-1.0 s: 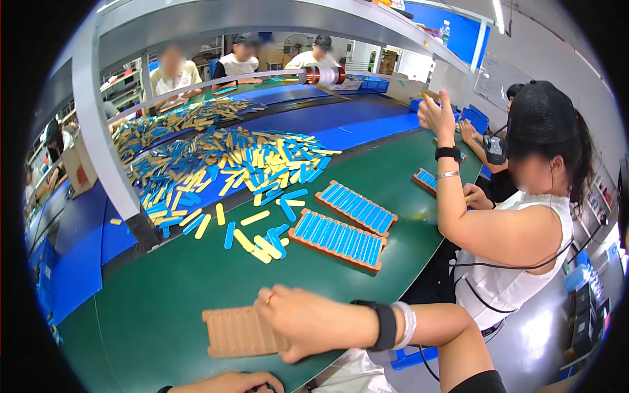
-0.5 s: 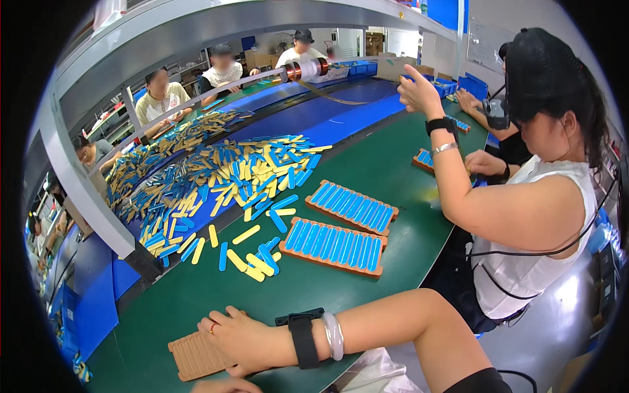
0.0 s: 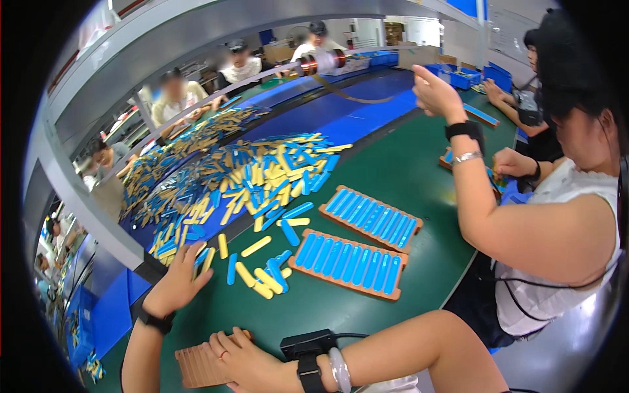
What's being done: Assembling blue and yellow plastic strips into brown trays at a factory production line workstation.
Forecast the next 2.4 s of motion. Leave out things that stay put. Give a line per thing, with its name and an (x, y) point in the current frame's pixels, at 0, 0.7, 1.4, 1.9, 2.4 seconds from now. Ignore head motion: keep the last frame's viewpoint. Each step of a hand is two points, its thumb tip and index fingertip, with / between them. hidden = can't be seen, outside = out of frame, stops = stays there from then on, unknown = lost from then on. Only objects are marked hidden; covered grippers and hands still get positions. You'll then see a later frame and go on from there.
small bunch of blue and yellow strips: (263, 275) (261, 276) (241, 286) stops
handful of blue and yellow strips: hidden hidden (253, 176) (256, 183) (218, 188)
left hand: (209, 278)/(201, 245) (287, 298)/(279, 256) (275, 168)/(249, 155) (268, 177)/(255, 179) (225, 184)/(220, 186)
right hand: (229, 382)/(210, 345) (234, 381)/(214, 341) (236, 346)/(222, 300) (239, 361)/(221, 322) (253, 376)/(228, 343)

